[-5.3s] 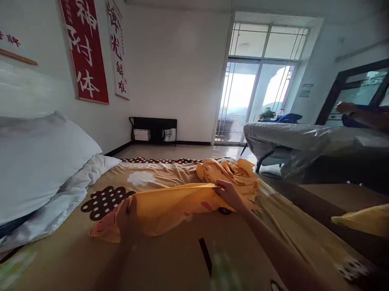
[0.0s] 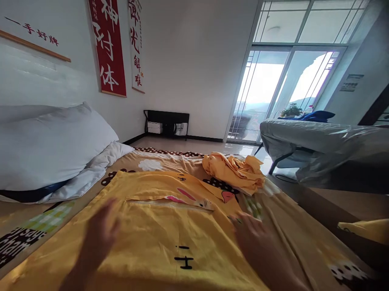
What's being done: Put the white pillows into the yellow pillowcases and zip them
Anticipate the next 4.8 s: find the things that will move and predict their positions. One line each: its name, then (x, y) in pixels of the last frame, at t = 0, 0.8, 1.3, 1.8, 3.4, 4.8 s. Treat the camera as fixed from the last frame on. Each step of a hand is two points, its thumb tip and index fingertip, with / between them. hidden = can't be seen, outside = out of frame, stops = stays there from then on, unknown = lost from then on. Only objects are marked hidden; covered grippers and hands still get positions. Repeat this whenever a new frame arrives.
yellow pillowcase with rabbit print: (170, 230) (173, 234) (174, 216) (172, 210) (166, 207) (173, 210)
left hand: (138, 212)/(138, 197) (139, 215)/(139, 203) (140, 189)/(140, 185) (139, 188)/(137, 183) (132, 183)/(132, 177) (175, 223)/(184, 208)
right hand: (225, 227)/(214, 216) (230, 205)/(227, 209) (220, 194)/(221, 190) (225, 189)/(225, 191) (189, 184)/(189, 179) unknown

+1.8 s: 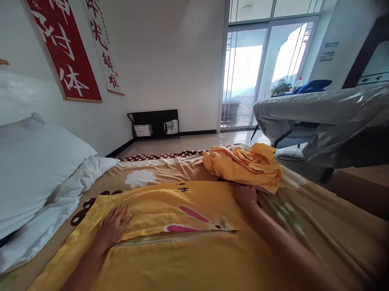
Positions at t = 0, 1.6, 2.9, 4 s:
yellow pillowcase with rabbit print: (176, 238) (167, 232) (177, 262) (174, 275)
left hand: (126, 217)/(123, 208) (117, 209)/(117, 200) (183, 278)/(192, 243) (183, 272)/(187, 254)
right hand: (238, 192)/(238, 192) (192, 194)/(191, 186) unknown

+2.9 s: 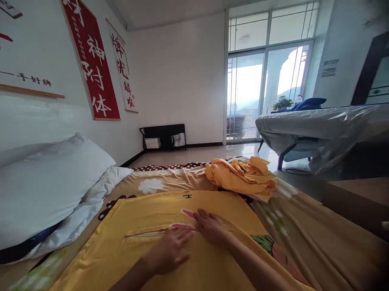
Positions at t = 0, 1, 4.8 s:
yellow pillowcase with rabbit print: (179, 242) (177, 255) (208, 214)
white pillow with dark stripe: (49, 190) (49, 190) (160, 202)
left hand: (184, 261)/(192, 237) (185, 258)/(188, 247) (151, 152)/(158, 149)

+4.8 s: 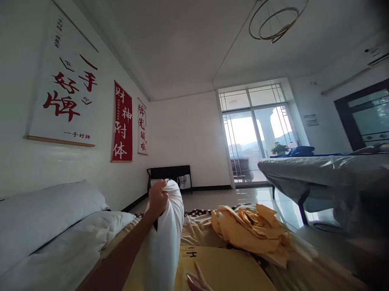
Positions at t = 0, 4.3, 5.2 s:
white pillow with dark stripe: (164, 238) outside outside
left hand: (160, 195)/(165, 193) outside (169, 288)/outside
right hand: (187, 270)/(182, 251) outside (192, 282)/(187, 269)

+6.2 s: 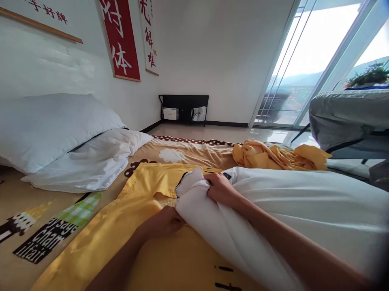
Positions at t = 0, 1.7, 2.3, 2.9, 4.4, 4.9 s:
yellow pillowcase with rabbit print: (155, 242) (160, 242) (147, 228) (163, 193) (154, 215) (154, 225)
white pillow with dark stripe: (292, 230) hidden (304, 236) (301, 212) (330, 235) (347, 236)
left hand: (183, 225)/(186, 232) (181, 174)/(178, 176) (182, 174)/(179, 180) (188, 169)/(188, 169) (172, 215)/(180, 215) unknown

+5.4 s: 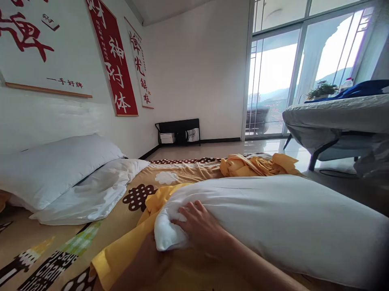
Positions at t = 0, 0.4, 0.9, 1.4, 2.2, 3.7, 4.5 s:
yellow pillowcase with rabbit print: (139, 242) (138, 242) (134, 240) (137, 245) (143, 244) (157, 231) (152, 227)
white pillow with dark stripe: (274, 225) (280, 224) (273, 222) (276, 227) (269, 222) (277, 219) (265, 217)
left hand: (171, 245)/(176, 242) (174, 232)/(168, 249) (170, 229)/(159, 248) (176, 237)/(174, 253) (187, 256)/(183, 265) (221, 249)/(222, 248) (207, 245)/(198, 243)
right hand: (183, 227)/(174, 223) (183, 230)/(184, 232) (178, 238)/(170, 225) (184, 245)/(181, 240) (241, 244)/(216, 231) (206, 230)/(191, 222) (209, 251)/(201, 236)

